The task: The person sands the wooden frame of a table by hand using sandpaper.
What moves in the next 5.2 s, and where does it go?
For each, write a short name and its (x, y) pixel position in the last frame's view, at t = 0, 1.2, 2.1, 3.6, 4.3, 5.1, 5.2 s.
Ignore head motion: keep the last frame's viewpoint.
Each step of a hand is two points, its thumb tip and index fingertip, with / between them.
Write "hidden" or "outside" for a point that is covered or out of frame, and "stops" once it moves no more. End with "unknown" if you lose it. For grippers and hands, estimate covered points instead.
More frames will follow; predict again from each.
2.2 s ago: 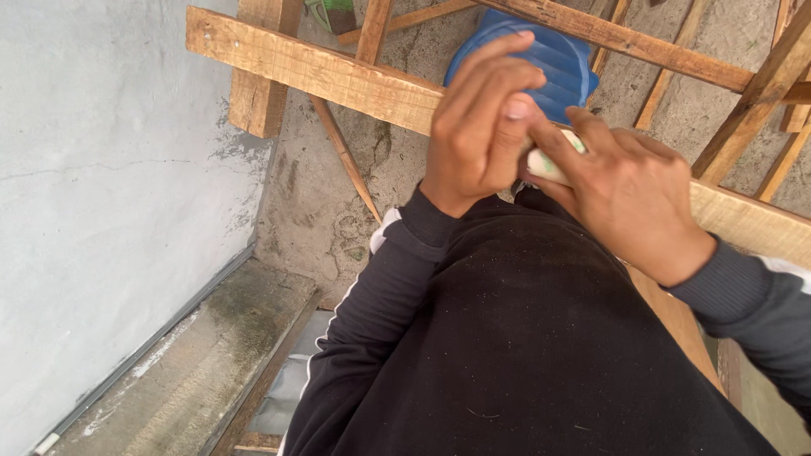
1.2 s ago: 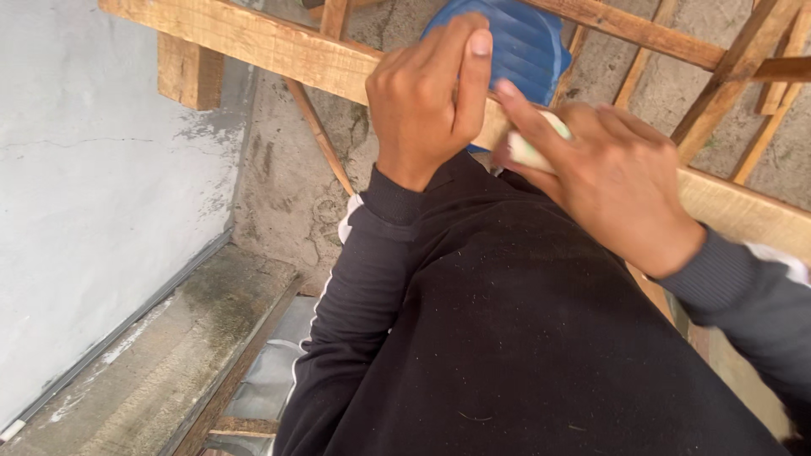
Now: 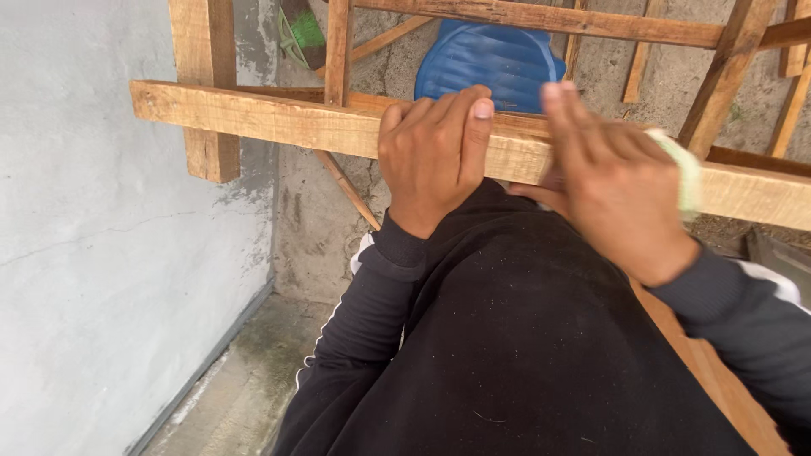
folded piece of sandpaper: (678, 171) (538, 170) (544, 187) (617, 200) (696, 223) (778, 227) (709, 218)
left hand: (481, 100)/(484, 90) (473, 97)/(485, 82) (521, 137)/(524, 108) (631, 157)/(626, 133) (691, 181)/(687, 149) (721, 151)/(692, 133) (724, 151)/(695, 133)
right hand: (510, 191)/(552, 88) (527, 185)/(530, 119) (546, 187)/(557, 120) (596, 206)/(668, 185) (656, 217)/(739, 200) (716, 230)/outside (673, 231)/(770, 203)

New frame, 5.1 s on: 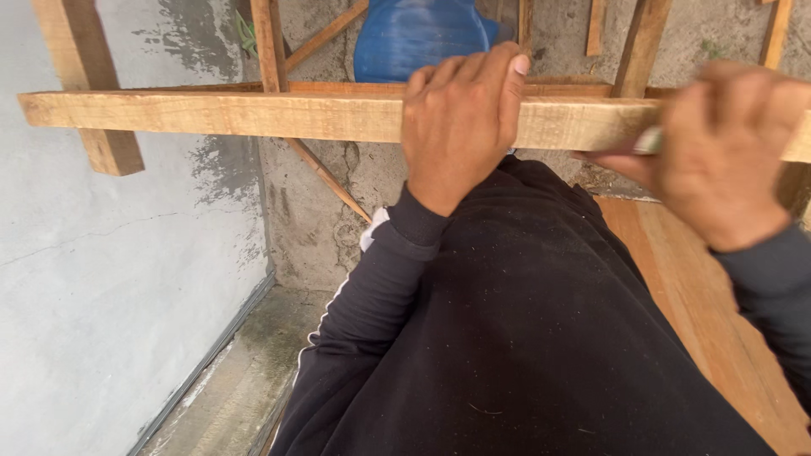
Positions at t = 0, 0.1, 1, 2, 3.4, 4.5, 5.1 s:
folded piece of sandpaper: (646, 142) (581, 145) (606, 145) (746, 161) (761, 154) (642, 164) (644, 168)
left hand: (521, 65)/(512, 55) (525, 64)/(516, 54) (533, 76)/(535, 58) (601, 69)/(585, 66) (595, 66)/(582, 55) (589, 80)/(577, 71) (587, 80)/(576, 73)
right hand: (594, 156)/(680, 114) (557, 165)/(629, 117) (583, 165)/(658, 119) (678, 173)/(790, 132) (696, 162)/(804, 120) (607, 170)/(681, 135) (635, 180)/(698, 151)

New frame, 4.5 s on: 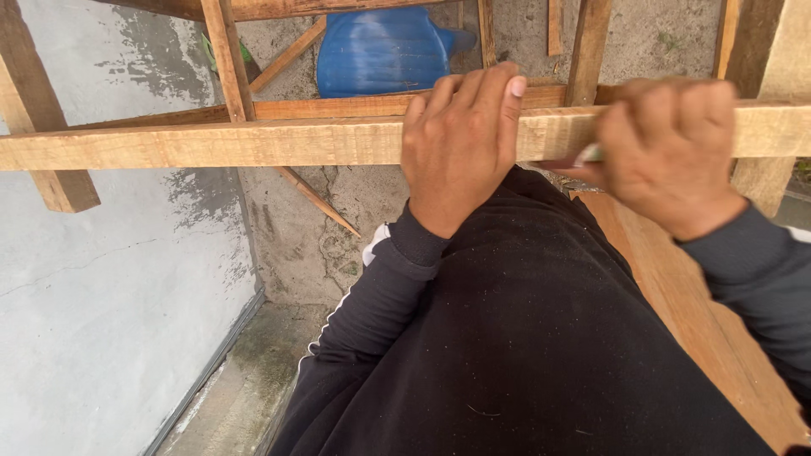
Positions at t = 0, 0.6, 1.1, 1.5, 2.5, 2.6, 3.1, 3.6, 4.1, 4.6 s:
folded piece of sandpaper: (587, 156) (589, 159) (554, 161) (526, 164) (691, 145) (679, 148) (576, 149) (447, 163) (575, 162) (404, 159)
left hand: (516, 82)/(508, 72) (512, 84)/(506, 76) (518, 69)/(514, 53) (503, 58)/(498, 46) (501, 102)/(511, 76) (500, 108)/(505, 81) (441, 86)/(449, 68) (404, 79)/(414, 72) (332, 106)/(345, 87) (315, 96)/(332, 78)
right hand: (556, 163)/(620, 125) (583, 171)/(637, 139) (553, 159)/(604, 134) (516, 159)/(565, 129) (656, 150)/(733, 130) (650, 156)/(723, 130) (552, 160)/(616, 125) (455, 168)/(478, 129) (549, 171)/(610, 125) (392, 155)/(423, 121)

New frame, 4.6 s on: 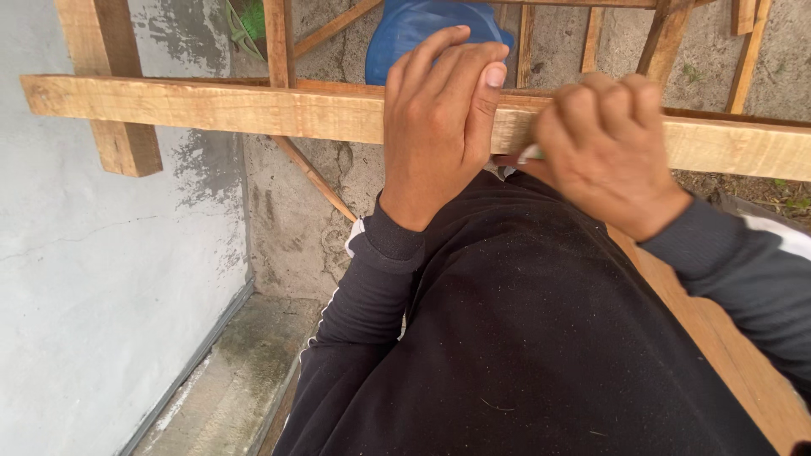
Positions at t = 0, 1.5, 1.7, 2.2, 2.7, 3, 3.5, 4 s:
folded piece of sandpaper: (526, 155) (480, 156) (459, 147) (451, 178) (480, 119) (437, 123) (442, 118) (374, 135)
left hand: (495, 72)/(499, 56) (346, 60)/(360, 45) (333, 58)/(352, 48) (329, 51)/(349, 45) (317, 37)/(337, 31) (299, 25)/(323, 24) (357, 147)/(345, 79) (332, 139)/(329, 121)
right hand: (509, 148)/(562, 117) (452, 170)/(506, 115) (434, 159)/(460, 88) (433, 163)/(477, 156) (389, 156)/(441, 102) (358, 159)/(397, 105) (390, 104)/(415, 88) (381, 166)/(390, 91)

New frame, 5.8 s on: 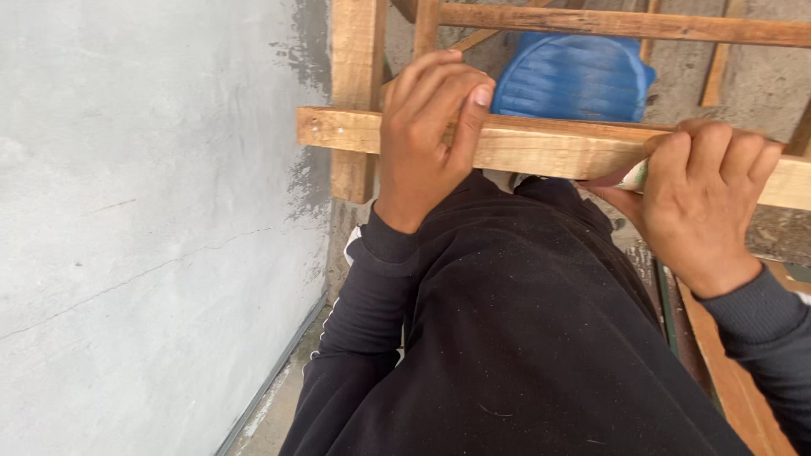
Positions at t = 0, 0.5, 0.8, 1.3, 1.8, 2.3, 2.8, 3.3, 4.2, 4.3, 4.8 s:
folded piece of sandpaper: (631, 176) (545, 162) (524, 146) (467, 139) (438, 132) (413, 136) (417, 119) (427, 93) (551, 97) (574, 101) (546, 109)
left hand: (481, 91)/(484, 85) (428, 84)/(440, 86) (400, 70)/(422, 70) (365, 58)/(399, 63) (367, 56)/(394, 61) (338, 49)/(375, 53) (343, 51)/(379, 48) (368, 47)/(395, 52) (400, 53)/(417, 63) (407, 54)/(422, 67) (446, 97)/(446, 91)
right hand: (577, 187)/(658, 162) (520, 168)/(576, 149) (490, 155)/(544, 132) (435, 147)/(484, 108) (427, 132)/(463, 107) (391, 137)/(432, 76) (404, 171)/(419, 85) (421, 110)/(436, 111) (540, 114)/(543, 107) (562, 123)/(565, 111) (526, 120)/(539, 139)

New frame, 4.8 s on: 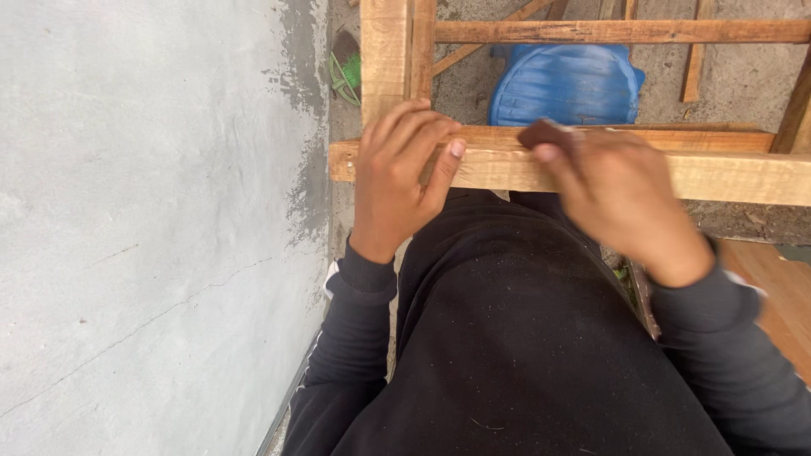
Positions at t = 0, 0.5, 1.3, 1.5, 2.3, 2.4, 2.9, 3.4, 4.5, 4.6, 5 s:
folded piece of sandpaper: (551, 137) (551, 140) (667, 160) (808, 161) (723, 171) (769, 168) (777, 180) outside outside outside outside
left hand: (456, 137)/(453, 128) (493, 158)/(493, 134) (618, 179)/(614, 146) (631, 175)/(620, 148) (694, 175)/(691, 144) (699, 177)/(692, 151) (699, 187)/(697, 157) (808, 168)/(783, 140) outside outside outside
right hand: (534, 150)/(545, 165) (540, 152)/(547, 148) (663, 168)/(664, 169) (772, 167)/(762, 168) (714, 178)/(713, 179) (760, 176)/(757, 183) (768, 183)/(762, 188) outside outside outside outside

